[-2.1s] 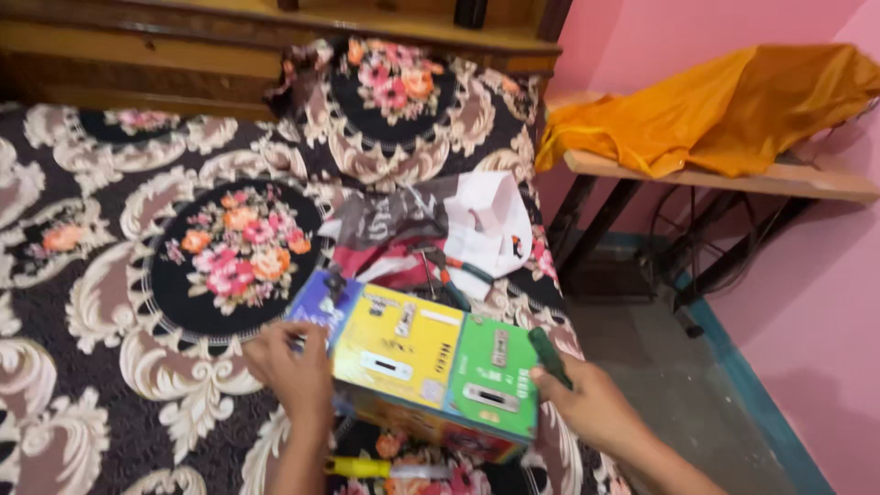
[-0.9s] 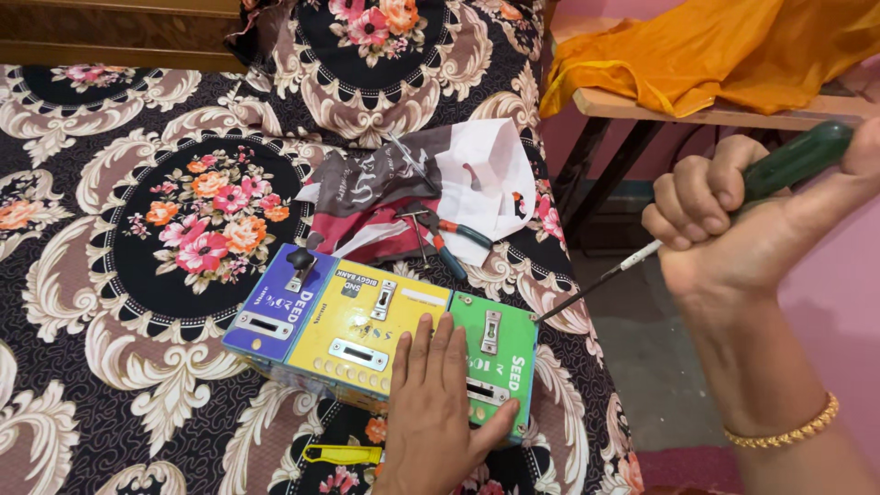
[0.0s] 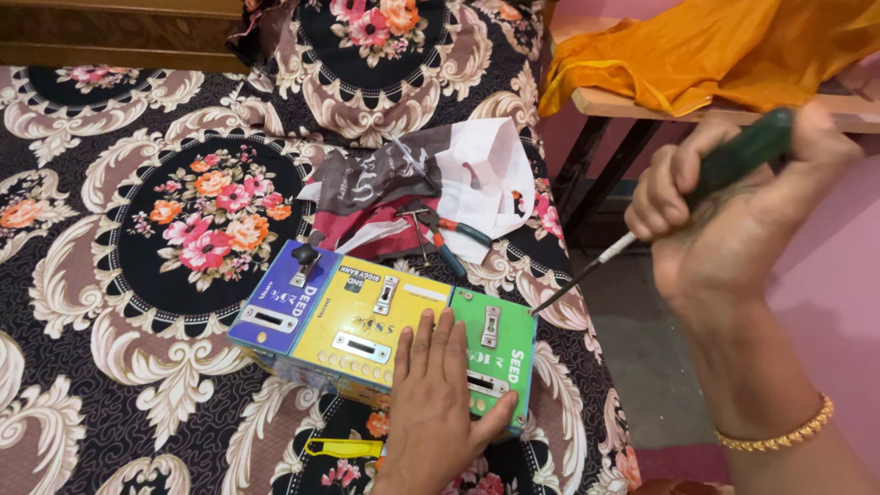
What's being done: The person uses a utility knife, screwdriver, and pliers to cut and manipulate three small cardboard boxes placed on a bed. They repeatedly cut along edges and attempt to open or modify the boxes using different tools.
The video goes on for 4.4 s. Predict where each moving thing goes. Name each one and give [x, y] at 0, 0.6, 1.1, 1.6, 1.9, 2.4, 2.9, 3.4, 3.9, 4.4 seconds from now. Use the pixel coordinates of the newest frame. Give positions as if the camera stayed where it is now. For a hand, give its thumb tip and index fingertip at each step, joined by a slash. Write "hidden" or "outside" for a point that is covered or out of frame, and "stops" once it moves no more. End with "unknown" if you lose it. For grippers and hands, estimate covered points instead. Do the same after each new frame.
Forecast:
green-handled screwdriver: [687, 199] [661, 228] [657, 220] [596, 228] [656, 226] [680, 240] [691, 263] [671, 218] [646, 196] [752, 232]
left hand: [511, 393]/[452, 323] [503, 391]/[457, 328] [501, 284]/[506, 271] [490, 292]/[493, 291] stops
right hand: [848, 137]/[719, 205] [768, 102]/[719, 131] [757, 100]/[713, 126] [648, 113]/[607, 173] [744, 115]/[699, 202] [773, 120]/[740, 201] [792, 155]/[746, 231] [772, 95]/[722, 177] [712, 54]/[667, 130] outside/[825, 204]

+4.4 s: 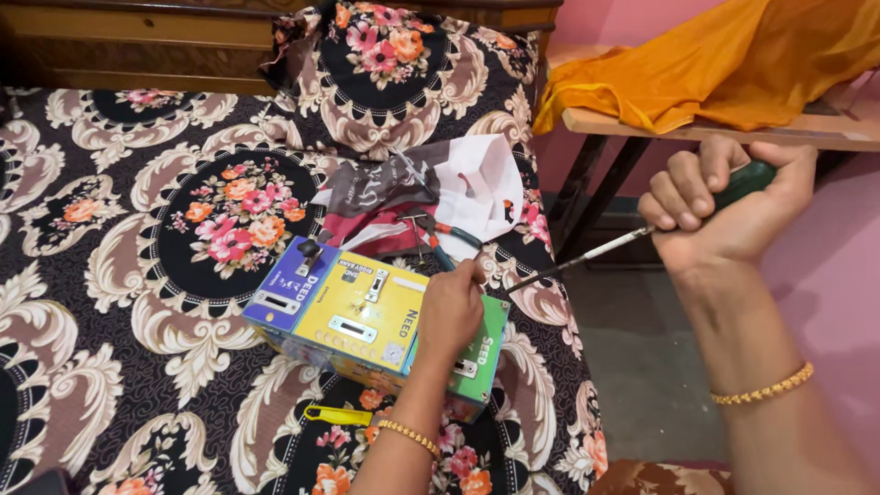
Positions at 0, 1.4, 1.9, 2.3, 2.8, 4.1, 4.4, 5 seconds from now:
green-handled screwdriver: [667, 221] [410, 368] [326, 395] stops
blue-handled knife: hidden [275, 463] [450, 287] [543, 283] [553, 284] [554, 296] [550, 287] [562, 287]
left hand: [472, 281]/[478, 281] [292, 470]/[299, 456] [377, 333]/[375, 314] [363, 323]/[357, 302] [417, 345]/[403, 315] stops
right hand: [767, 139]/[726, 197] [389, 383]/[385, 346] [473, 301]/[461, 290] [572, 284]/[550, 263] [586, 283]/[560, 267] [554, 310]/[549, 291] [555, 306]/[546, 291] [558, 301]/[537, 289]

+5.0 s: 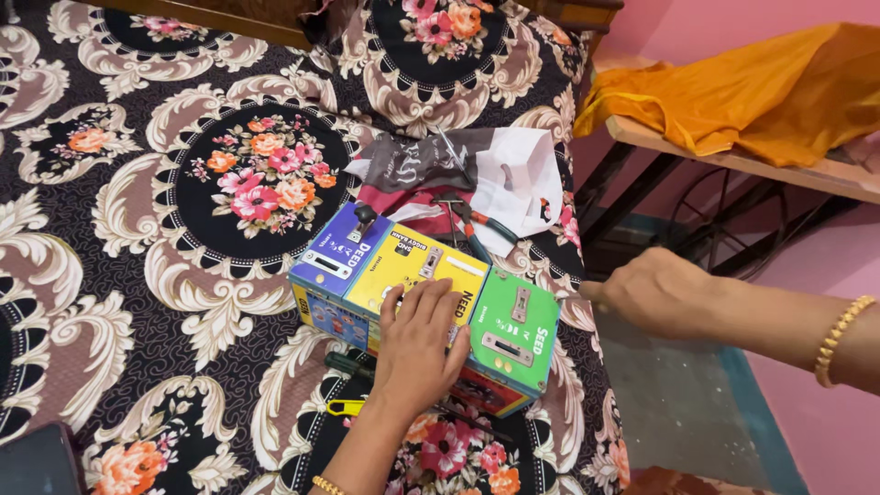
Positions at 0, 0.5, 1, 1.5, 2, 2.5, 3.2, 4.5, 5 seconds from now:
blue-handled knife: [619, 290] [632, 274] [631, 276] [621, 270] [636, 278] [633, 265] [621, 282] [640, 280] [566, 337]
left hand: [467, 329]/[456, 295] [469, 330]/[459, 297] [469, 328]/[460, 296] [468, 330]/[459, 296] [467, 328]/[457, 295] [465, 327]/[455, 293] [464, 327]/[455, 294] [465, 327]/[457, 293] [444, 322]/[453, 296]
right hand: [615, 304]/[589, 288] [609, 295]/[599, 287] [625, 278]/[613, 268] [606, 286]/[604, 275] [584, 291]/[603, 306] [574, 299]/[589, 291] [574, 302]/[599, 301] [572, 305]/[568, 290] [534, 343]/[522, 325]

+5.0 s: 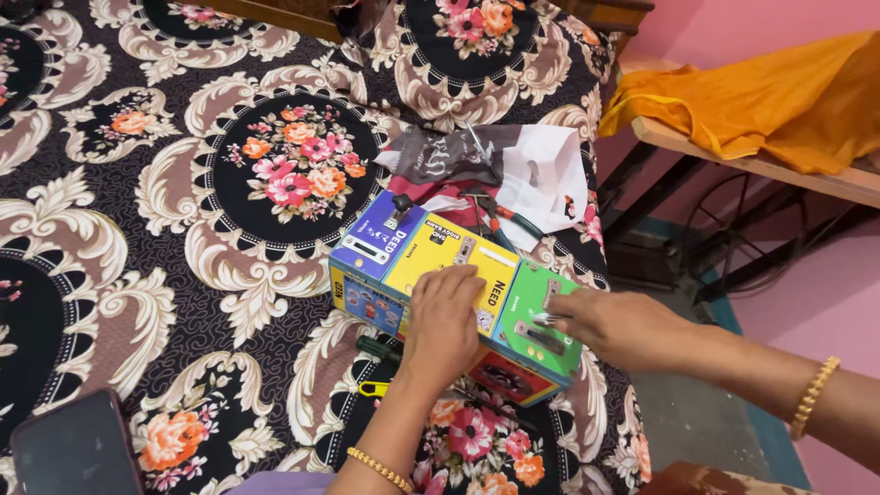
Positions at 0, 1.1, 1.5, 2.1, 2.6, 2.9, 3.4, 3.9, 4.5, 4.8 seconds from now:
blue-handled knife: [591, 326] [569, 322] [562, 320] [550, 323] [541, 326] [537, 326] [550, 316] [542, 324] [549, 307] [542, 320]
left hand: [472, 307]/[482, 283] [463, 299]/[477, 278] [503, 347]/[499, 332] [455, 308]/[472, 296] [471, 315]/[485, 301] [471, 314]/[486, 300] [532, 349]/[527, 314] [539, 341]/[527, 323] [534, 346]/[527, 309] [535, 332]/[525, 324]
right hand: [560, 331]/[547, 314] [513, 334]/[517, 331] [507, 344]/[531, 336] [599, 330]/[562, 309] [566, 339]/[548, 313] [539, 323]/[561, 323] [552, 301]/[574, 321] [587, 332]/[566, 308] [564, 296]/[576, 311] [551, 315]/[564, 302]

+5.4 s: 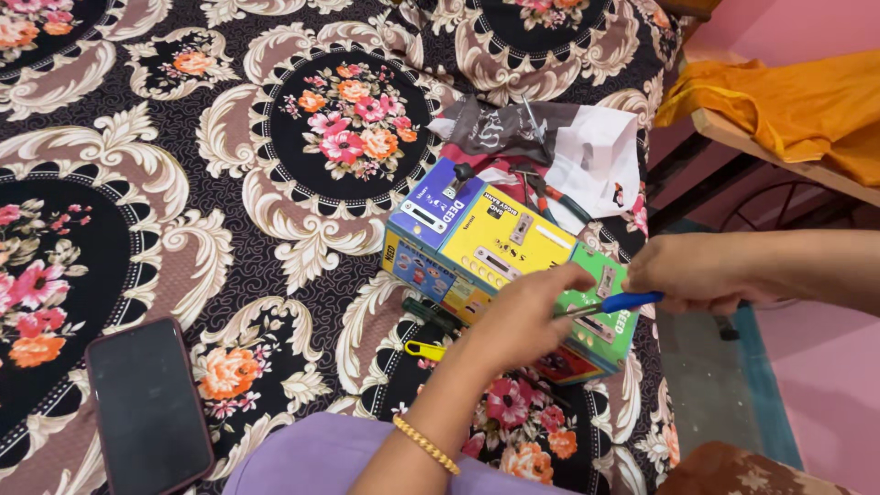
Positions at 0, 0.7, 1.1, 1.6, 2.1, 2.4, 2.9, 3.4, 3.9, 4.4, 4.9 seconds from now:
blue-handled knife: [612, 304] [608, 296] [602, 303] [601, 301] [593, 298] [610, 299] [605, 289] [602, 292] [602, 289] [615, 289] [611, 291]
left hand: [573, 320]/[587, 284] [553, 290]/[567, 266] [592, 311]/[588, 299] [585, 322]/[577, 294] [577, 308]/[569, 299] [595, 318]/[587, 301] [594, 317]/[598, 285] [591, 310]/[603, 287] [587, 297]/[607, 303] [613, 306]/[622, 286] [607, 306]/[620, 283]
right hand: [628, 285]/[651, 304] [623, 278]/[618, 275] [623, 304]/[628, 291] [621, 278]/[631, 279] [647, 287]/[629, 281] [625, 267]/[620, 273] [652, 260]/[641, 258] [647, 292]/[650, 263] [662, 298]/[636, 261] [651, 286]/[668, 277] [651, 263]/[658, 246]

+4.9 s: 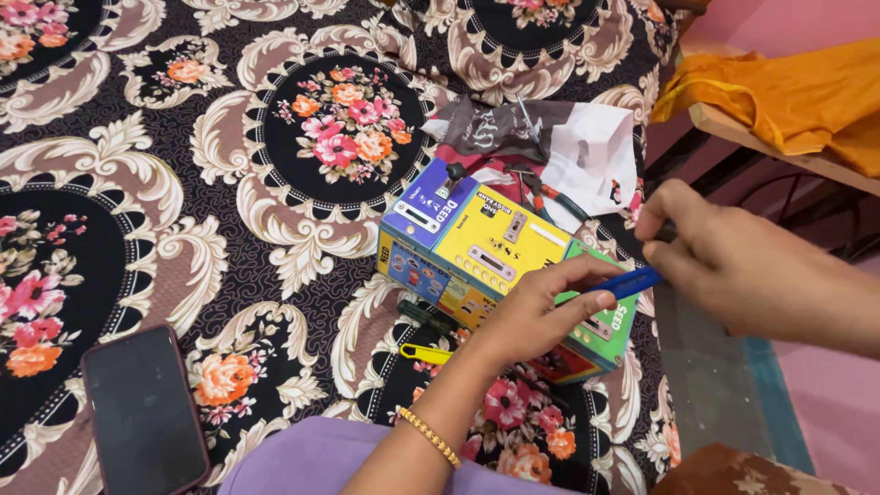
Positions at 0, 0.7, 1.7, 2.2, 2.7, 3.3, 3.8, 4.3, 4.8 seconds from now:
blue-handled knife: [612, 289] [616, 288] [625, 316] [604, 283] [608, 294] [598, 289] [605, 289] [604, 289] [612, 289]
left hand: [607, 304]/[621, 280] [605, 307]/[617, 276] [614, 333]/[617, 309] [594, 309]/[593, 288] [590, 306]/[603, 287] [591, 309]/[596, 297] [594, 314]/[601, 283] [587, 300]/[607, 281] [599, 317]/[602, 297]
right hand: [652, 260]/[658, 242] [651, 257]/[689, 265] [659, 293]/[702, 326] [643, 260]/[654, 258] [667, 277]/[663, 272] [651, 302]/[622, 265] [639, 260]/[684, 274] [648, 277]/[641, 244] [644, 282]/[639, 253]

